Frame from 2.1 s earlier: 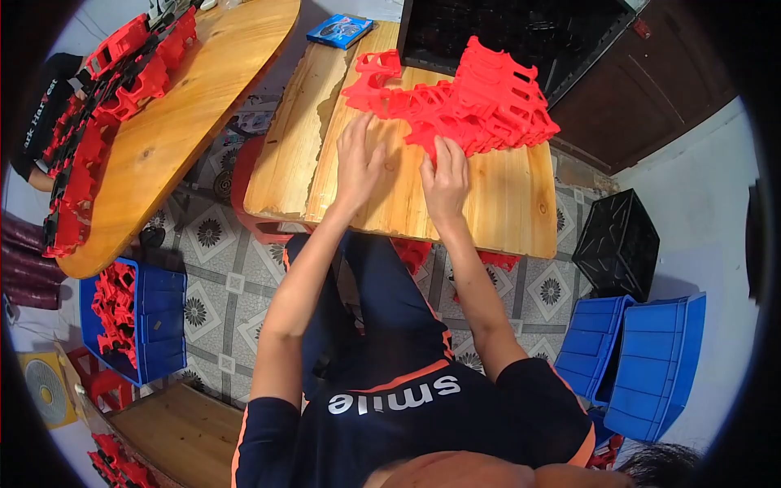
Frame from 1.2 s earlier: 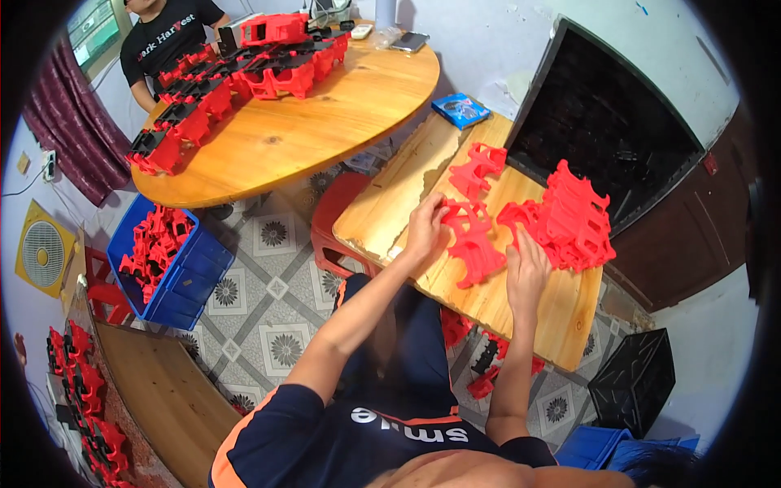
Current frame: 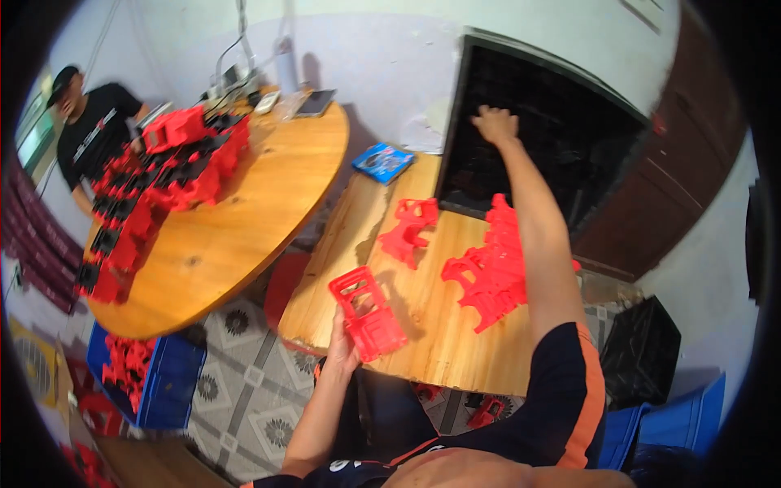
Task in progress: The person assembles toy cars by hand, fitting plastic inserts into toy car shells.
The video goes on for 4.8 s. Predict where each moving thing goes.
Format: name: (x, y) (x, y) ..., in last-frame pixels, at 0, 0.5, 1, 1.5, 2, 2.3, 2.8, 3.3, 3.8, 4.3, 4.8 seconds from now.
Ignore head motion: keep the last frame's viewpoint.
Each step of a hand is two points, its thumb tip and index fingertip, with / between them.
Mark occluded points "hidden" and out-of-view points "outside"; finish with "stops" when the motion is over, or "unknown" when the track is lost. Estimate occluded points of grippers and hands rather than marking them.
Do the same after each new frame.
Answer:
red toy car shell: (367, 314) (375, 309) (371, 330) (353, 382) (346, 374) (342, 381) (340, 391) (340, 381) (265, 369) hidden hidden
black plastic insert: hidden hidden (440, 306) (426, 328) (394, 341) (362, 376) (356, 377) (343, 379) (271, 364) hidden hidden
left hand: (335, 305)/(359, 291) (346, 299)/(363, 287) (337, 324)/(351, 305) (321, 369)/(336, 348) (312, 369)/(310, 338) (319, 374)/(307, 339) (325, 386)/(313, 340) (331, 369)/(306, 338) (313, 406)/(223, 365) unknown
right hand: (471, 119)/(484, 111) (488, 122)/(494, 100) (450, 318)/(456, 299) (429, 318)/(426, 305) (415, 357)/(419, 342) (372, 390)/(388, 380) (366, 396)/(381, 388) (352, 364)/(359, 329) (309, 395)/(303, 346) (299, 388)/(290, 371) (303, 384)/(294, 372)

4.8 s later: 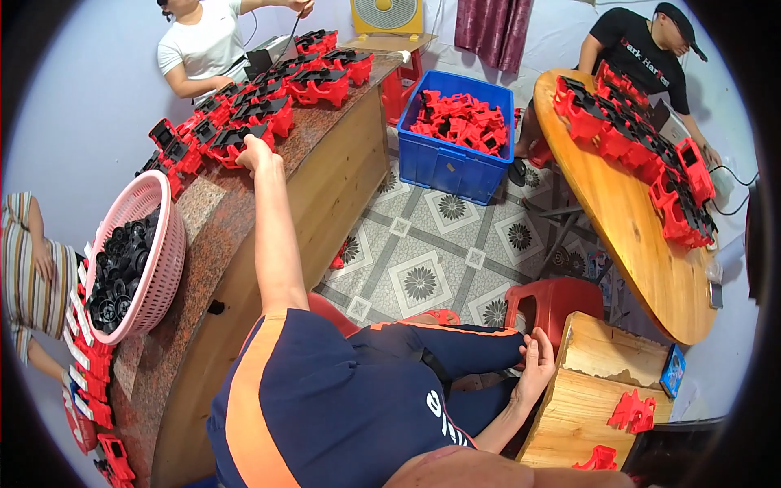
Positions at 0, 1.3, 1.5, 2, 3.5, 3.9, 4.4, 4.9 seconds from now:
red toy car shell: (632, 411) (624, 399) (585, 395) (581, 396) (552, 359) (556, 363) (547, 371) (556, 251)
black plastic insert: hidden hidden hidden hidden (584, 406) (563, 379) (552, 380) (560, 258)
left hand: (249, 133)/(244, 151) (574, 366)/(590, 337) (581, 397)/(595, 366) (579, 393)/(586, 372) (552, 355)/(563, 328) unknown
right hand: (535, 341)/(539, 329) (597, 405)/(598, 410) (551, 407)/(562, 405) unknown

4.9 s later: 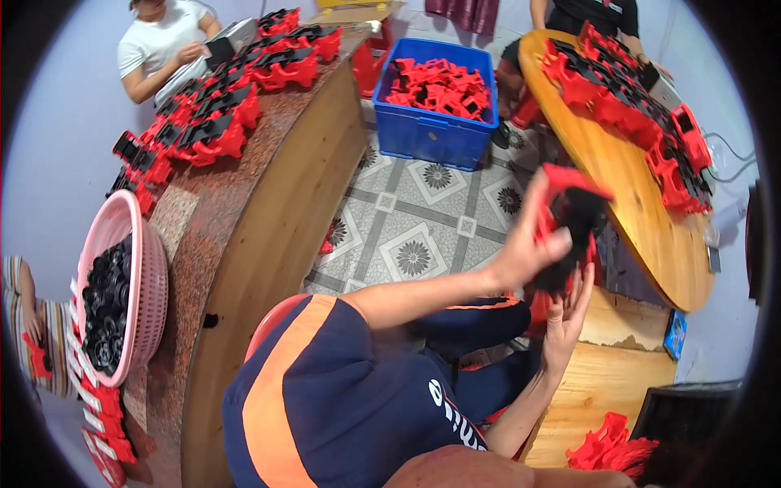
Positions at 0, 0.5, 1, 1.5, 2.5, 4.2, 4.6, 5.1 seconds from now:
red toy car shell: (564, 228) (197, 180) hidden hidden hidden (206, 171) stops
black plastic insert: (570, 237) (192, 168) hidden hidden hidden (196, 160) stops
red toy car shell: hidden hidden hidden hidden (620, 361) (613, 403) (534, 398) (524, 399)
long stack of red car shells: (610, 449) (610, 449) (610, 449) (609, 484) (602, 469) stops
left hand: (568, 238)/(541, 171) (179, 163)/(181, 188) (196, 126)/(163, 172) (605, 395)/(632, 381) (630, 325)/(640, 316) (638, 362)/(634, 371) (564, 370)/(555, 392) (557, 375)/(550, 387)
right hand: (561, 301)/(592, 267) (548, 291)/(548, 278) (529, 338)/(537, 324) (594, 463)/(602, 476) (602, 375)/(626, 384) outside (548, 452)/(576, 453) (544, 473)/(553, 474)

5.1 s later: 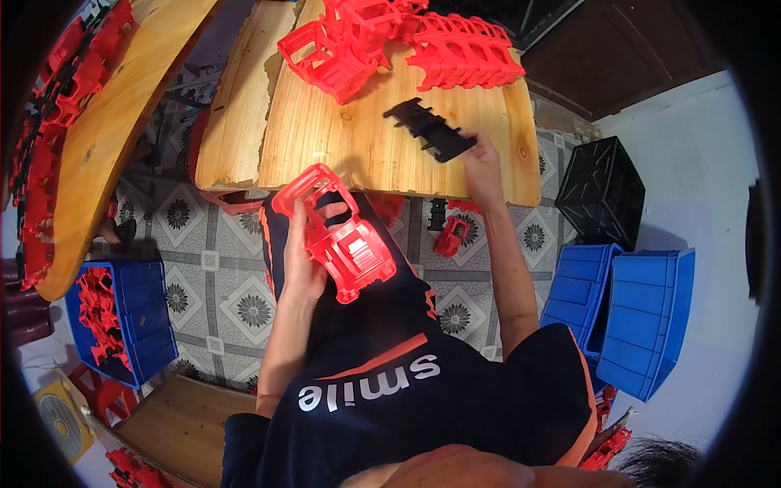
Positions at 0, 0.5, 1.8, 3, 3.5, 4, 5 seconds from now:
red toy car shell: (334, 232) (347, 207) (297, 211) (213, 191) outside outside outside
black plastic insert: (430, 131) (423, 141) (302, 191) (200, 203) outside outside outside
left hand: (292, 203)/(319, 191) (302, 195)/(307, 173) (256, 214)/(241, 178) (242, 232)/(143, 256) outside outside (198, 465)/(186, 475)
right hand: (454, 145)/(456, 131) (416, 128)/(397, 127) (323, 224)/(336, 209) (254, 204)/(243, 161) (203, 268)/(188, 258) (214, 264)/(205, 262) (267, 245)/(256, 243)

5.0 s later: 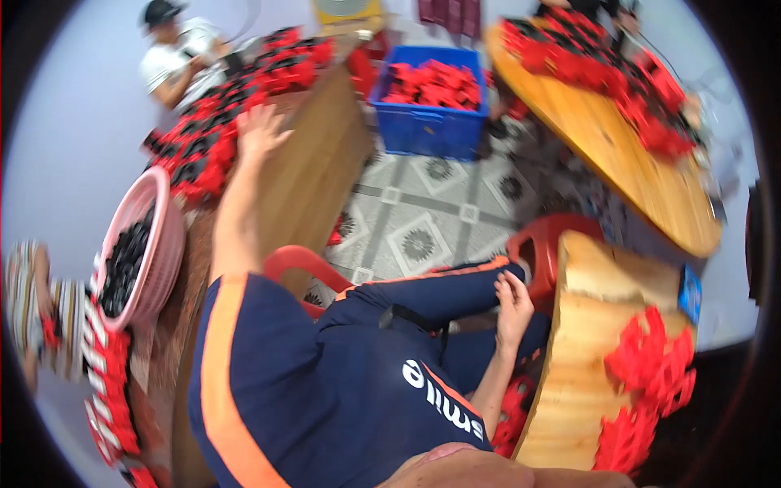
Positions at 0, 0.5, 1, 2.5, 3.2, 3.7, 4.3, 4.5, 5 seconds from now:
red toy car shell: (635, 351) (635, 351) (608, 311) (599, 300) (600, 296) (600, 299) (611, 299) (618, 307) (576, 312)
black plastic insert: hidden hidden hidden hidden (656, 456) (656, 456) (667, 406) (645, 416) (573, 460)
left hand: (287, 134)/(278, 115) (435, 146)/(442, 118) (615, 292)/(618, 292) (600, 267)/(602, 293) (600, 266)/(603, 293) (602, 263)/(606, 290) (615, 272)/(617, 296) (629, 281)/(629, 302) (584, 286)/(585, 303)
right hand: (505, 282)/(506, 271) (588, 338)/(605, 338) (591, 350)/(604, 349) (676, 444)/(683, 452) (658, 478)/(657, 487) (659, 468)/(651, 482) (662, 396)/(660, 405) (656, 414)/(656, 413) outside

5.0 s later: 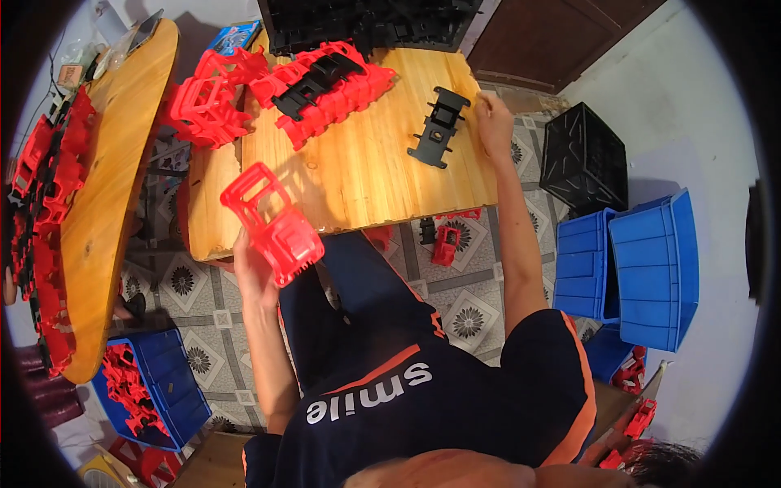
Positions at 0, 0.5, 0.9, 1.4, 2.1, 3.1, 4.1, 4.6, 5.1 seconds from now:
red toy car shell: (272, 223) (304, 232) (293, 252) (315, 251) (54, 249) hidden hidden hidden hidden
black plastic insert: (439, 127) (399, 148) (326, 226) (343, 231) (39, 244) hidden hidden hidden hidden
black plastic insert: (316, 83) (316, 83) (316, 83) (316, 83) (316, 83) (316, 83) (408, 123) (394, 133) (369, 159)
red toy car shell: hidden hidden hidden hidden hidden (286, 116) (320, 263) (312, 268) (302, 236)
long stack of red car shells: (327, 94) (327, 94) (327, 94) (327, 94) (327, 94) (324, 86) (338, 78) stops
left hand: (241, 228)/(260, 210) (272, 239)/(279, 212) (281, 248)/(272, 212) (332, 253)/(268, 211) (34, 256)/(41, 252) (306, 128)/(301, 133) (287, 261)/(281, 228) (280, 268)/(274, 233) (283, 244)/(251, 216)
right hand: (472, 102)/(475, 97) (404, 169)/(402, 153) (340, 268)/(318, 256) (308, 207)/(306, 179) (315, 204)/(307, 189) (335, 127)/(321, 101) (420, 121)/(419, 107) (420, 108)/(413, 93) (390, 176)/(393, 163)

